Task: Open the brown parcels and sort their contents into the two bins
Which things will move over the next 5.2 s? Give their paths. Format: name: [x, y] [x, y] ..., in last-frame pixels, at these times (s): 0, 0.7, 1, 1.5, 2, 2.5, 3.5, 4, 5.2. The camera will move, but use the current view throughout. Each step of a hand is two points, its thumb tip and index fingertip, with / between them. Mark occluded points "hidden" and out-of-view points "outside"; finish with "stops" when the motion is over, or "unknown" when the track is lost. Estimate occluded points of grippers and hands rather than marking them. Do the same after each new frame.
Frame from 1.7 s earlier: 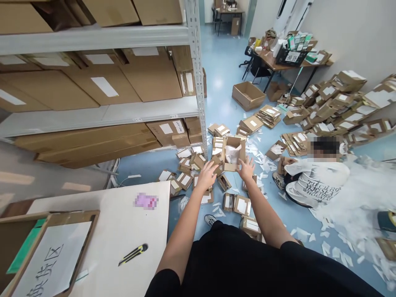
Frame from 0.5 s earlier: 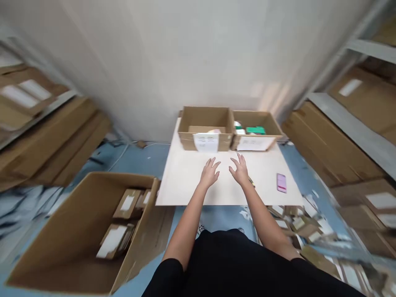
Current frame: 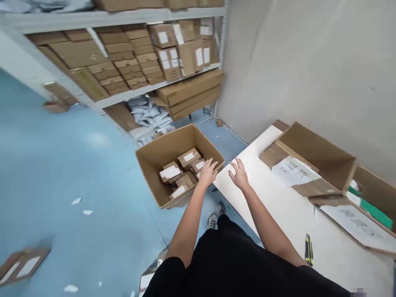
brown taped parcel with white label: [189, 158] [189, 158] [189, 158] [189, 158] [189, 158] [189, 158] [189, 156] [186, 152] [231, 153]
left hand: [216, 172]/[218, 163] [182, 167]/[181, 159] [171, 169]/[169, 161] [167, 166]/[167, 159] [176, 167]/[177, 162] [183, 166]/[183, 162] [189, 165]/[185, 157] [187, 162]/[182, 155] [221, 164]/[226, 149]
right hand: [230, 171]/[229, 163] [195, 154]/[192, 148] [184, 154]/[181, 148] [181, 155]/[177, 147] [187, 157]/[185, 150] [195, 160]/[192, 154] [197, 162]/[194, 152] [193, 158]/[190, 149] [235, 167]/[242, 157]

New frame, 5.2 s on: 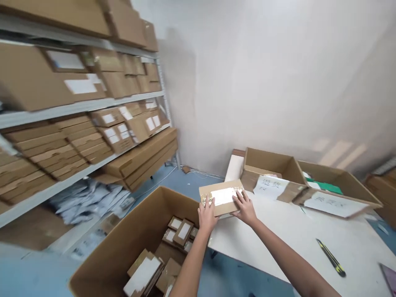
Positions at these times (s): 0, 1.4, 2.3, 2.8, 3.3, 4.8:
brown taped parcel with white label: [222, 198] [283, 215] [282, 215] [283, 216] [285, 214] [283, 216]
yellow and black utility knife: [331, 257] [331, 257] [325, 250] [326, 229] [294, 205] [306, 243]
left hand: [217, 217]/[214, 197] [272, 207]/[269, 197] [281, 212]/[271, 202] [281, 212]/[273, 201] [279, 210]/[273, 198] [275, 208]/[267, 199]
right hand: [232, 211]/[232, 196] [281, 245]/[286, 228] [336, 258]/[336, 253] [324, 230]/[328, 235] [293, 206]/[293, 206] [323, 257]/[306, 239]

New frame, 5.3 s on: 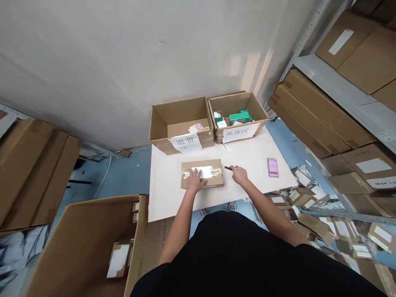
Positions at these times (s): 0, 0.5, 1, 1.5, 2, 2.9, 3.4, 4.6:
yellow and black utility knife: [231, 169] [226, 173] [238, 162] [232, 178] [232, 176] [222, 165] [217, 159] [226, 161]
right hand: [234, 173]/[231, 169] [226, 175]/[226, 172] [235, 166]/[235, 169] [227, 172]/[231, 177] [227, 171]/[231, 177] unknown

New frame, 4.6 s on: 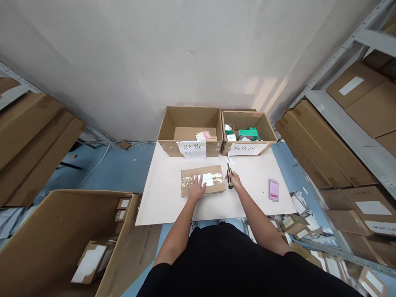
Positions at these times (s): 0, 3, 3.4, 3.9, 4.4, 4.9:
brown taped parcel with white label: [202, 181] [196, 177] [181, 174] [199, 179] stops
yellow and black utility knife: [230, 176] [215, 177] [201, 183] [214, 193] [208, 194] [207, 185]
left hand: [205, 182]/[202, 175] [191, 185]/[184, 179] [163, 181]/[171, 182] [191, 190]/[193, 190] [187, 191]/[186, 188] [198, 190]/[197, 170]
right hand: [227, 170]/[228, 174] [213, 169]/[213, 173] [200, 175]/[201, 178] [214, 184]/[215, 188] [206, 184]/[207, 186] [203, 177]/[204, 181]

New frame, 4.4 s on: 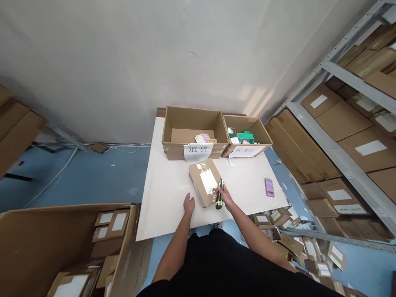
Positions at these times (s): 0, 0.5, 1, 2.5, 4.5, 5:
brown taped parcel with white label: [207, 181] [208, 182] [210, 185] [218, 179] [219, 183] [214, 180]
yellow and black utility knife: [220, 195] [217, 186] [207, 171] [252, 190] [238, 175] [235, 170]
left hand: [193, 195]/[190, 192] [206, 192]/[203, 172] [211, 193]/[204, 175] [227, 188]/[211, 183] [212, 189]/[206, 183] [221, 197]/[211, 194]
right hand: [217, 185]/[216, 187] [213, 178]/[213, 183] [204, 172]/[206, 172] [245, 185]/[246, 188] [230, 176]/[234, 177] [227, 175]/[233, 171]

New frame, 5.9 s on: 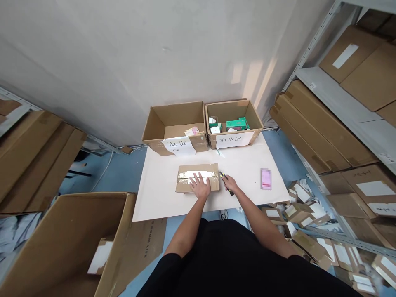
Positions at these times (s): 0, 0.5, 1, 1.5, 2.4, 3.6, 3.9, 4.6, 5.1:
brown taped parcel with white label: [197, 177] [197, 177] [197, 178] [197, 177] [195, 177] [203, 180] [203, 182] [207, 182] [208, 181]
yellow and black utility knife: [226, 183] [228, 192] [223, 178] [227, 193] [241, 177] stops
right hand: [222, 176]/[224, 181] [221, 186]/[226, 191] [220, 177]/[221, 180] [220, 184]/[221, 189] [232, 184]/[232, 176] [222, 177]/[213, 169] [220, 178]/[212, 172] [206, 178]/[214, 163] [225, 176]/[228, 164]

